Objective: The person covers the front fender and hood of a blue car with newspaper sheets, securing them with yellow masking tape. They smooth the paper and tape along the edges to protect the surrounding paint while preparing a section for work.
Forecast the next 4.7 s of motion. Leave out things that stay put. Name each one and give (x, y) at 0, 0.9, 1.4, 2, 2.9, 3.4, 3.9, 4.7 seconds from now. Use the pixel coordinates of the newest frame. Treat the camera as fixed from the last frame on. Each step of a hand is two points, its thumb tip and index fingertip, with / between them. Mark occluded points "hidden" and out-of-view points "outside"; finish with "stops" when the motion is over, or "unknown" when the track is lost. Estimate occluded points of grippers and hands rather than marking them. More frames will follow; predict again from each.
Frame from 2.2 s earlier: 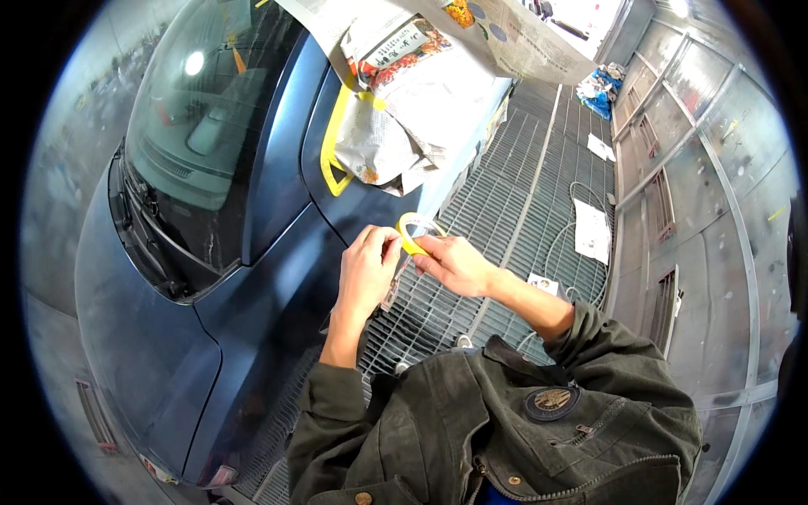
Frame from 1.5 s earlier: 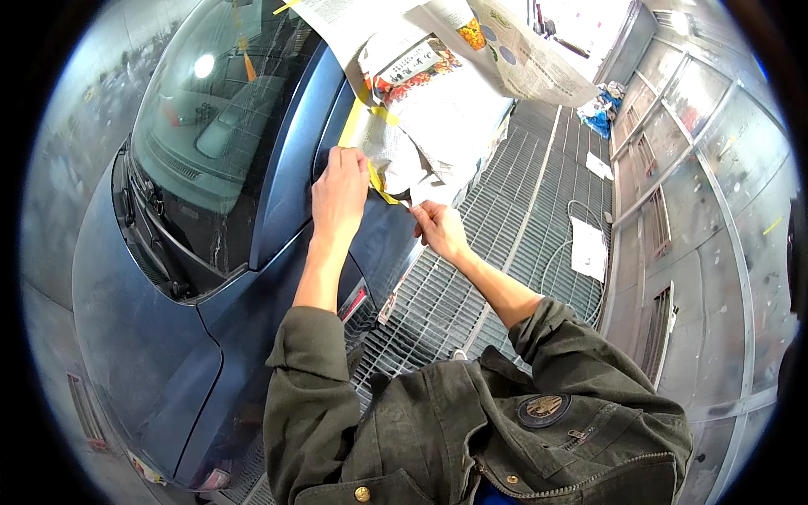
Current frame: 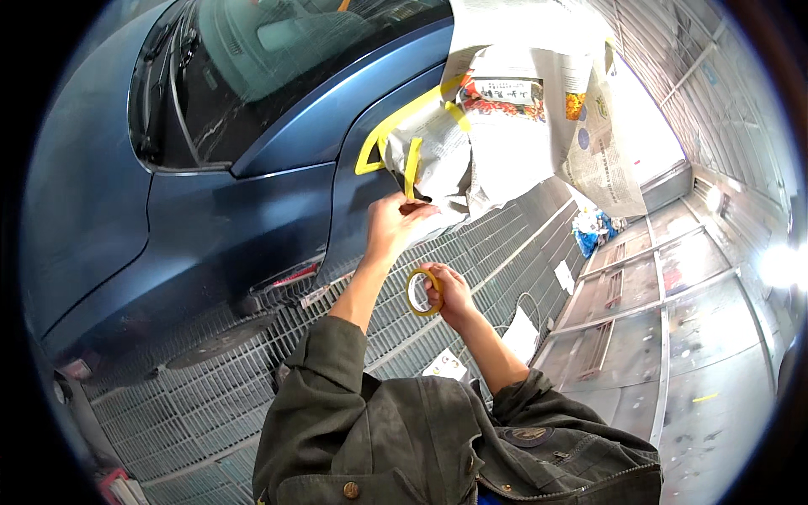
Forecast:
yellow masking tape roll: (423, 292) (443, 244) (469, 255) (454, 240) (461, 219) (451, 262) (454, 252) (458, 211)
left hand: (430, 207)/(424, 204) (424, 234)/(425, 230) (396, 193)/(389, 186) (402, 170)/(392, 165) (436, 198)/(407, 187) (435, 196)/(406, 187) (451, 244)/(444, 237) (396, 164)/(396, 172)
right hand: (434, 267)/(422, 266) (437, 251)/(435, 222) (457, 250)/(462, 245) (444, 234)/(451, 236) (452, 213)/(457, 211) (473, 231)/(458, 234) (460, 253)/(463, 213) (451, 201)/(449, 192)

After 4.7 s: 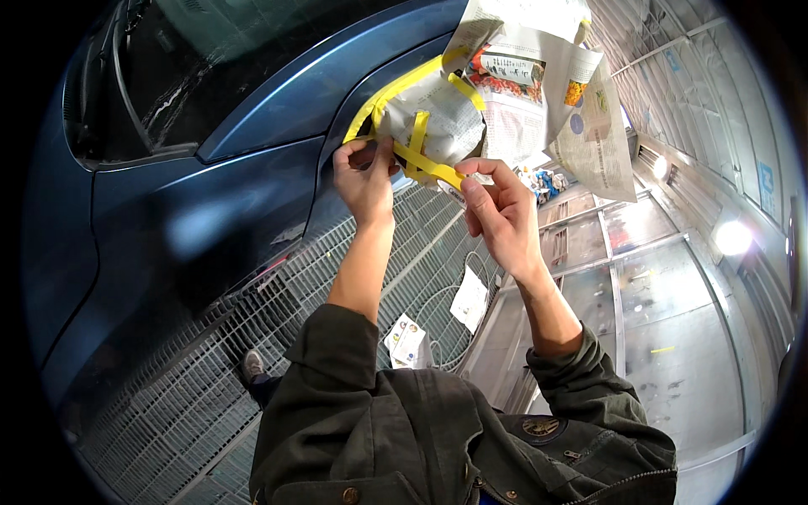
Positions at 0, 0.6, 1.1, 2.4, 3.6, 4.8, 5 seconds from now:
yellow masking tape roll: (470, 193) (460, 203) (463, 218) (433, 268) (439, 205) (454, 253) (445, 246)
left hand: (382, 136)/(380, 144) (412, 155)/(398, 158) (403, 155)/(390, 156) (426, 173)/(401, 156) (380, 146)/(383, 151) (413, 172)/(383, 166) (424, 183)/(391, 177)
right hand: (466, 183)/(458, 172) (456, 195)/(450, 183) (454, 205)/(448, 190) (454, 239)/(439, 238) (425, 199)/(426, 176) (468, 232)/(455, 233) (455, 241)/(443, 226)

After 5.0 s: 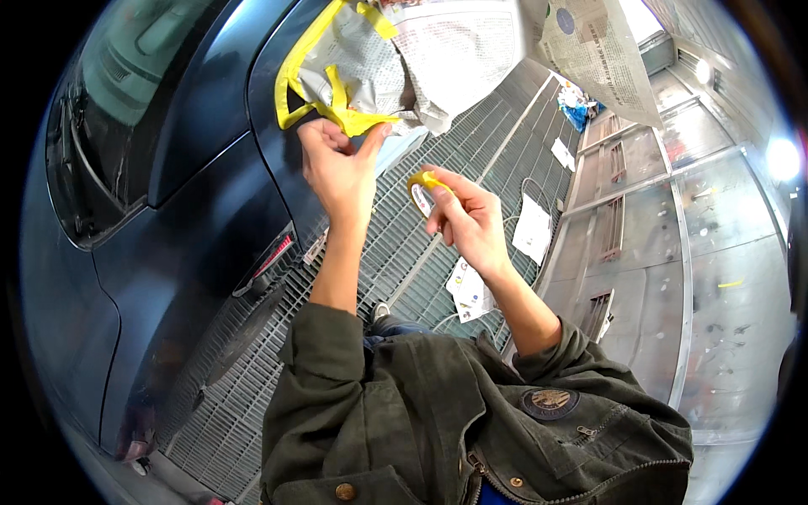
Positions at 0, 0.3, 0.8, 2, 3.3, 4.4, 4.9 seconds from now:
yellow masking tape roll: (429, 197) (413, 180) (396, 139) (421, 223) (376, 211) (370, 158) (351, 195)
left hand: (388, 132)/(347, 138) (384, 169)/(385, 165) (330, 114)/(337, 117) (349, 127)/(342, 148) (359, 132)/(358, 178) (344, 106)/(322, 104) (341, 104)/(329, 119)
right hand: (437, 189)/(424, 174) (401, 187)/(397, 151) (377, 139)/(382, 129) (434, 215)/(423, 215) (385, 204)/(381, 182) (363, 139)/(357, 148) (376, 156)/(362, 161)

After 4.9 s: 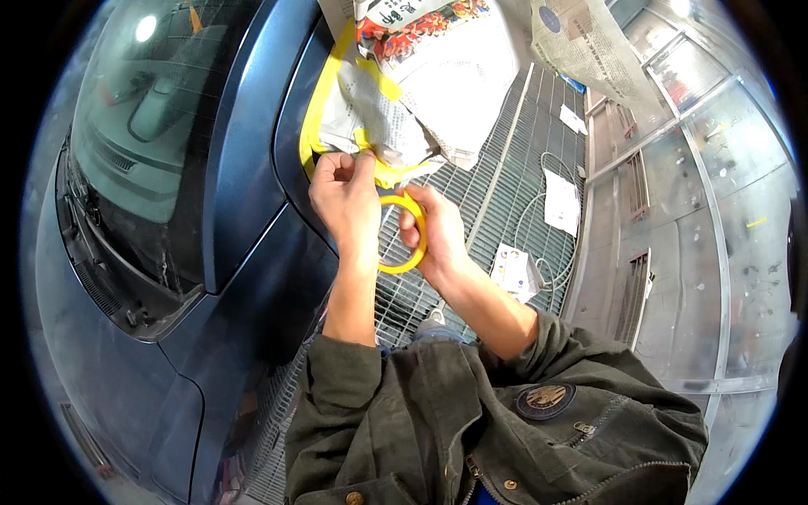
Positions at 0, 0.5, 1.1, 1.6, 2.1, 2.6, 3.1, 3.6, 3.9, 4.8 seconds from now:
yellow masking tape roll: (398, 234) (423, 276) (431, 290) (427, 273) (401, 280) (356, 258) (335, 233) (333, 228) (334, 225) (350, 246)
left hand: (367, 151)/(360, 168) (396, 180)/(372, 156) (398, 185)/(364, 159) (358, 176)/(348, 157) (311, 199)/(313, 165) (335, 242)/(327, 240) (300, 135)/(296, 132) (303, 130)/(297, 120) (310, 121)/(298, 65) (308, 153)/(305, 91)
right hand: (412, 192)/(400, 199) (435, 237)/(426, 246) (436, 248)/(427, 258) (436, 245)/(419, 244) (406, 258)/(389, 253) (364, 254)/(343, 213) (320, 192)/(312, 204) (316, 186)/(316, 201) (318, 181)/(317, 194) (364, 205)/(352, 211)

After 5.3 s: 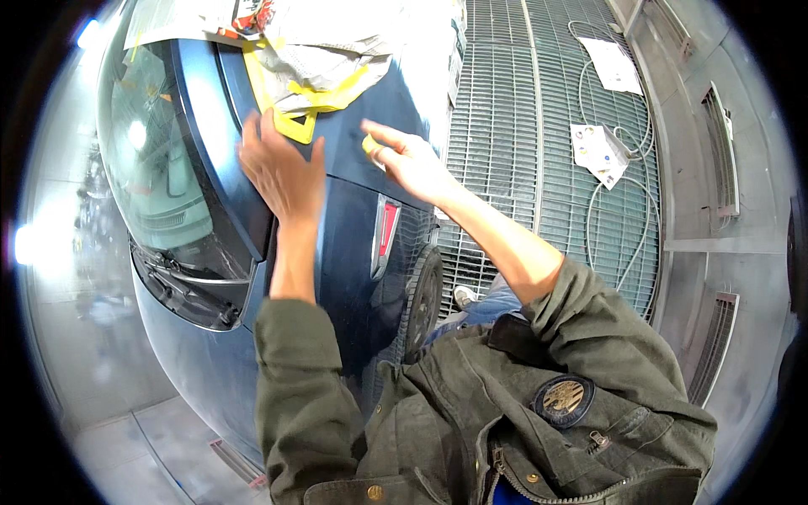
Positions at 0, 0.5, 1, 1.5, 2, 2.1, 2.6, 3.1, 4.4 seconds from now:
yellow masking tape roll: (375, 151) (349, 147) (331, 124) hidden hidden hidden (375, 134) (398, 150) (443, 169)
left hand: (322, 146)/(275, 108) (305, 146)/(307, 146) (295, 131)/(293, 136) (304, 123)/(297, 141) (297, 119)/(285, 132) (287, 118)/(276, 130) (348, 141)/(357, 137) (332, 140)/(326, 141) (282, 116)/(267, 125)
right hand: (369, 152)/(362, 130) (338, 150)/(337, 135) (315, 125)/(326, 123) (335, 119)/(340, 122) (365, 133)/(368, 141) (365, 137)/(366, 144) (370, 144)/(339, 111) (376, 122)/(377, 135) (422, 143)/(416, 157)

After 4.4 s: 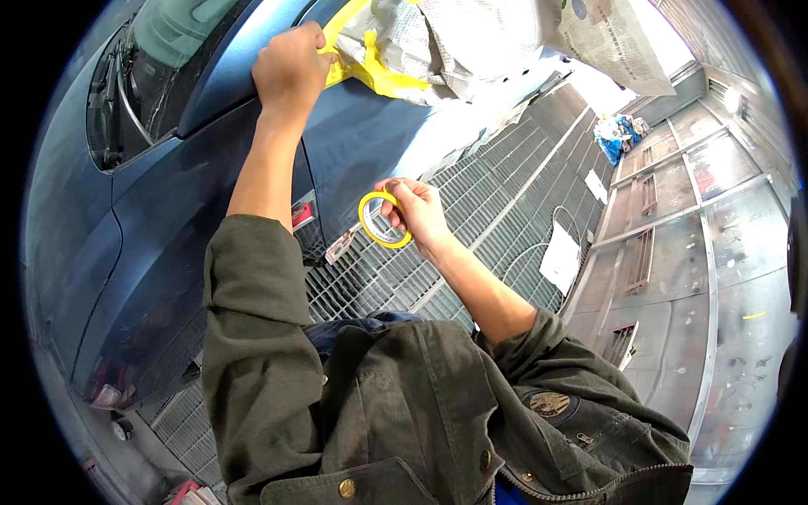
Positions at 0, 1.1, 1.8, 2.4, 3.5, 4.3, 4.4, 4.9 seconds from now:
yellow masking tape roll: (385, 218) (367, 189) (376, 213) (392, 221) (479, 205) (510, 84) (494, 84) (471, 59)
large newspaper sheet with colour pictures: (596, 28) (596, 28) (596, 28) (596, 28) (596, 28) outside outside outside
left hand: (331, 51)/(315, 42) (345, 122)/(346, 119) (329, 56)/(320, 50) (330, 59)/(317, 50) outside/(312, 3) unknown
right hand: (391, 184)/(375, 190) (369, 151)/(356, 159) (386, 180)/(373, 183) (401, 190)/(386, 192) (487, 187)/(477, 175) (499, 74)/(500, 66) (488, 78)/(486, 69) (498, 47)/(479, 34)

